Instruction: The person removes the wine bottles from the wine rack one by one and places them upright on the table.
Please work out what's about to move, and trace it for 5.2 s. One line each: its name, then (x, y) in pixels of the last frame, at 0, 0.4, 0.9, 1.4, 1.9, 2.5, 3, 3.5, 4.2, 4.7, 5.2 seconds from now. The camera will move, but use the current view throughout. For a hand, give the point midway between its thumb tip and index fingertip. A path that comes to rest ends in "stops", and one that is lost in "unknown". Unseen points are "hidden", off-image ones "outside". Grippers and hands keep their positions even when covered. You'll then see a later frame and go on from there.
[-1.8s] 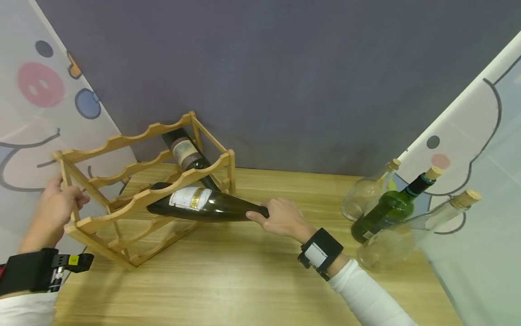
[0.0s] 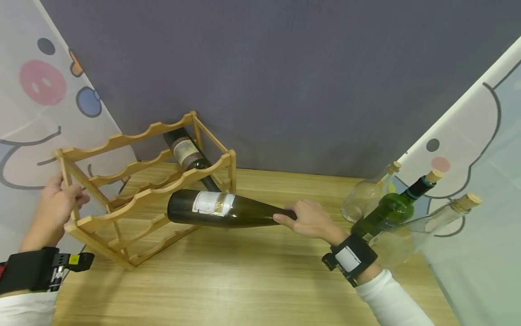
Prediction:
tall olive-green wine bottle with white label: (230, 210) (236, 209) (240, 203) (246, 193) (260, 176) (273, 160) (282, 154) (289, 155) (288, 170) (288, 180) (287, 184)
right hand: (279, 224) (285, 217) (295, 217) (301, 210) (317, 201) (325, 193) (325, 189) (325, 190) (319, 200) (317, 209) (315, 212)

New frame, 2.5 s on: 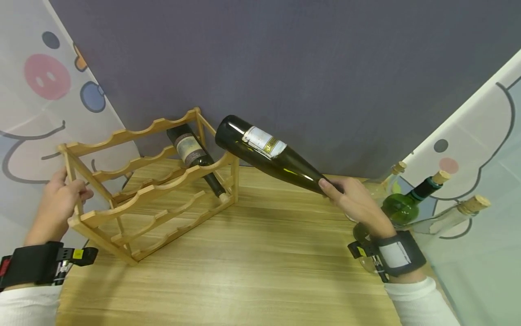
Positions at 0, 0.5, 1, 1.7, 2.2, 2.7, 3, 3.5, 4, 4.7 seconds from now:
tall olive-green wine bottle with white label: (277, 158) (286, 152) (293, 153) (292, 169) (291, 179) (290, 183) (290, 184) (287, 185) (285, 187) (281, 190)
right hand: (328, 192) (328, 188) (329, 190) (322, 199) (320, 208) (318, 212) (316, 212) (315, 213) (311, 216) (305, 219)

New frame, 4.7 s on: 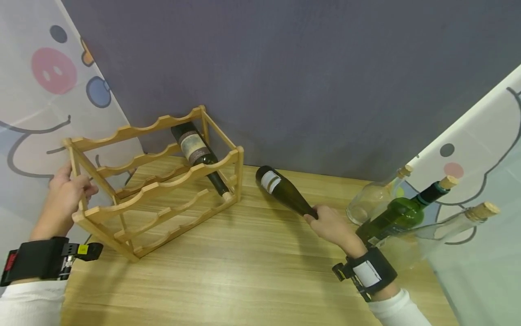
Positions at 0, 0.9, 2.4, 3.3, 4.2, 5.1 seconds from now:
tall olive-green wine bottle with white label: (285, 190) (288, 193) (301, 184) (292, 194) (299, 193) (303, 191)
right hand: (308, 220) (317, 200) (331, 181) (292, 209) (302, 188) (315, 173)

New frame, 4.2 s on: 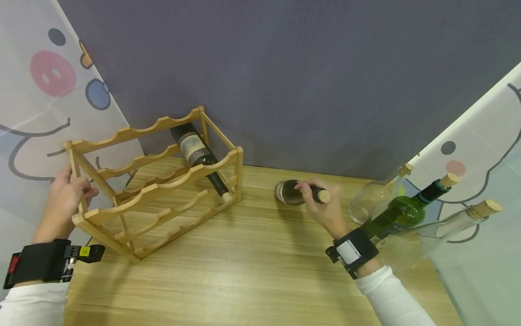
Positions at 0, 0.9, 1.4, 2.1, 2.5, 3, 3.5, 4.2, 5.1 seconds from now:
tall olive-green wine bottle with white label: (298, 193) (302, 190) (300, 194) (298, 199) (298, 199) (299, 199) (298, 199) (305, 195) (326, 191)
right hand: (301, 188) (314, 173) (310, 164) (302, 165) (302, 167) (302, 168) (302, 167) (310, 163) (335, 160)

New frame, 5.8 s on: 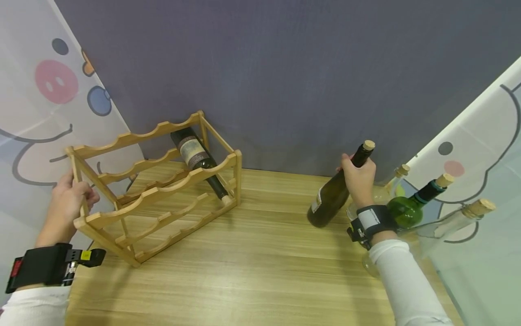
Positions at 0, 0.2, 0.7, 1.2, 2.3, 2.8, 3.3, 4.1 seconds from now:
tall olive-green wine bottle with white label: (336, 190) (342, 190) (353, 193) (361, 196) (364, 198) (361, 196) (367, 192) (367, 192)
right hand: (349, 159) (356, 159) (372, 161) (382, 163) (386, 166) (394, 154) (409, 130) (325, 111)

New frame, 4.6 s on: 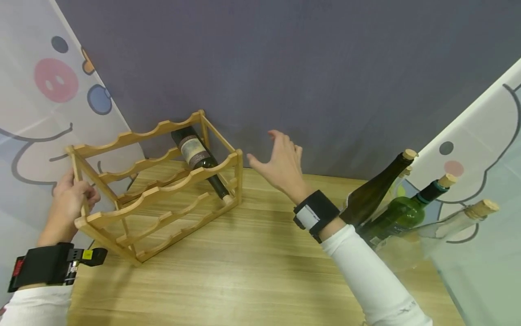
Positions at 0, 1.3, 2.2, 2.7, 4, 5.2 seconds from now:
right hand: (259, 142) (216, 190) (218, 187) (217, 186) (220, 191) (221, 201)

